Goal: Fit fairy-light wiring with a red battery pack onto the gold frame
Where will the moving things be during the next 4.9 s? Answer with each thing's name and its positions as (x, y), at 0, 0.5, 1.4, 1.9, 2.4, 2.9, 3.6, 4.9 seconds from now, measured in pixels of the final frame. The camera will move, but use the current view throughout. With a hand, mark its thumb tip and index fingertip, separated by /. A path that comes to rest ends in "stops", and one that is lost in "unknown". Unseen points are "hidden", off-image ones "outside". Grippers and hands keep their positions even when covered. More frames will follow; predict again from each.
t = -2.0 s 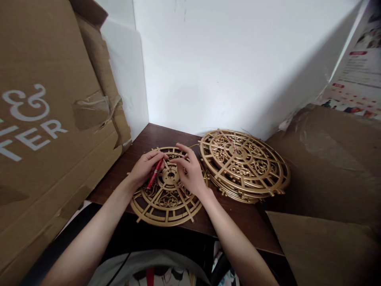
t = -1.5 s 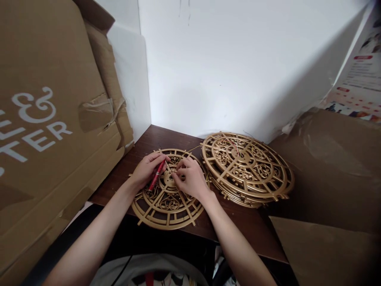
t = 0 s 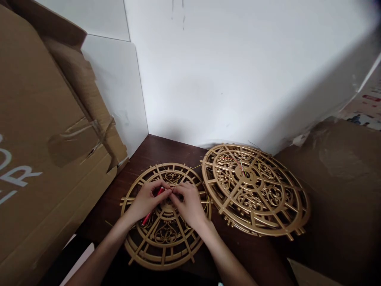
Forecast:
right hand: (171, 195)/(171, 199) (171, 194)/(171, 198) (170, 191)/(171, 196) (171, 190)/(171, 195) (173, 187)/(175, 192) (174, 190)/(172, 189) (173, 192)/(179, 189) (169, 197)/(167, 194)

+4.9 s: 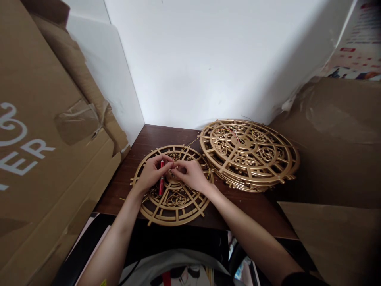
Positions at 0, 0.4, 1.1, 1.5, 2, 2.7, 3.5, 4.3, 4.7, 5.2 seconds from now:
red cylindrical battery pack with thin wire: (161, 178) (161, 179) (160, 178) (159, 178) (158, 168) (163, 162) (164, 166) stops
left hand: (175, 164)/(173, 165) (174, 163)/(172, 163) (174, 163)/(172, 162) (171, 161)/(169, 162) (159, 153)/(155, 152) (165, 157)/(154, 141) (176, 167)/(175, 158) stops
right hand: (172, 171)/(170, 170) (171, 171)/(168, 170) (171, 168)/(169, 167) (172, 164)/(173, 166) (173, 164)/(174, 165) (173, 164)/(173, 164) (175, 162)/(175, 162) stops

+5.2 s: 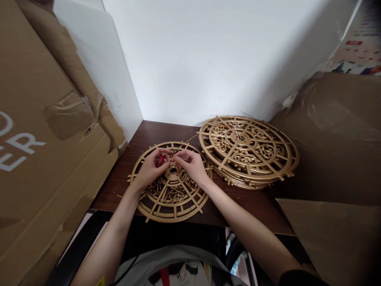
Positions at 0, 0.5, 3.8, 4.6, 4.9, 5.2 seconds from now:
red cylindrical battery pack with thin wire: (161, 161) (161, 162) (150, 172) (153, 170) stops
left hand: (173, 162)/(172, 154) (173, 163)/(172, 153) (166, 155)/(165, 156) stops

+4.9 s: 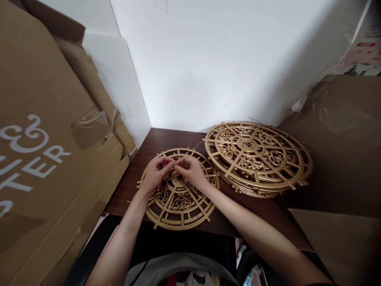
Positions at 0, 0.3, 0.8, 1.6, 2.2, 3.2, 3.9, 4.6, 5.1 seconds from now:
left hand: (176, 163)/(174, 163) (174, 162)/(175, 158) (177, 165)/(175, 160) (176, 164)/(175, 163) (176, 164)/(174, 163) (172, 162)/(169, 161) (168, 159)/(170, 159) (176, 163)/(171, 164) (178, 166)/(174, 164)
right hand: (173, 168)/(174, 167) (176, 164)/(176, 164) (176, 165)/(175, 165) (177, 166)/(175, 165) (177, 165)/(175, 166) (169, 180)/(170, 177) (178, 164)/(180, 159) (174, 167)/(176, 166) (178, 164)/(175, 164)

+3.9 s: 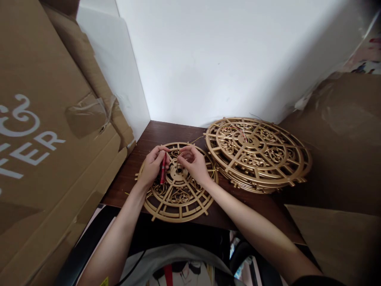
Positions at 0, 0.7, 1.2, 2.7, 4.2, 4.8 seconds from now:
left hand: (168, 152)/(169, 152) (176, 156)/(170, 157) (178, 159)/(173, 157) (177, 160)/(175, 157) (177, 153)/(177, 153) (176, 152)/(176, 154)
right hand: (178, 158)/(180, 152) (174, 161)/(175, 160) (177, 157)/(174, 158) (176, 158)/(174, 156) (166, 179)/(168, 181) (166, 180)/(168, 175)

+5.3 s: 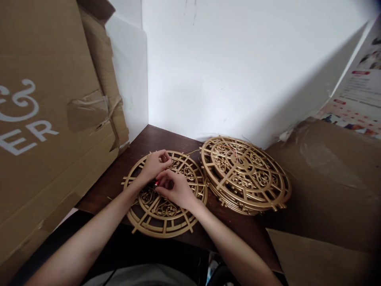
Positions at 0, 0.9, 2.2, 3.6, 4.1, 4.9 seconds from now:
red cylindrical battery pack with thin wire: (160, 177) (155, 175) (162, 165) (155, 173) (157, 175) (158, 175)
left hand: (170, 162)/(169, 163) (171, 158)/(167, 159) (178, 170)/(175, 168) (172, 163)/(171, 163) (173, 168)/(172, 164) (173, 171)/(174, 165)
right hand: (156, 191)/(156, 183) (170, 169)/(171, 166) (176, 165)/(178, 164) (169, 169)/(171, 170) (175, 167)/(174, 166) (174, 166)/(174, 166)

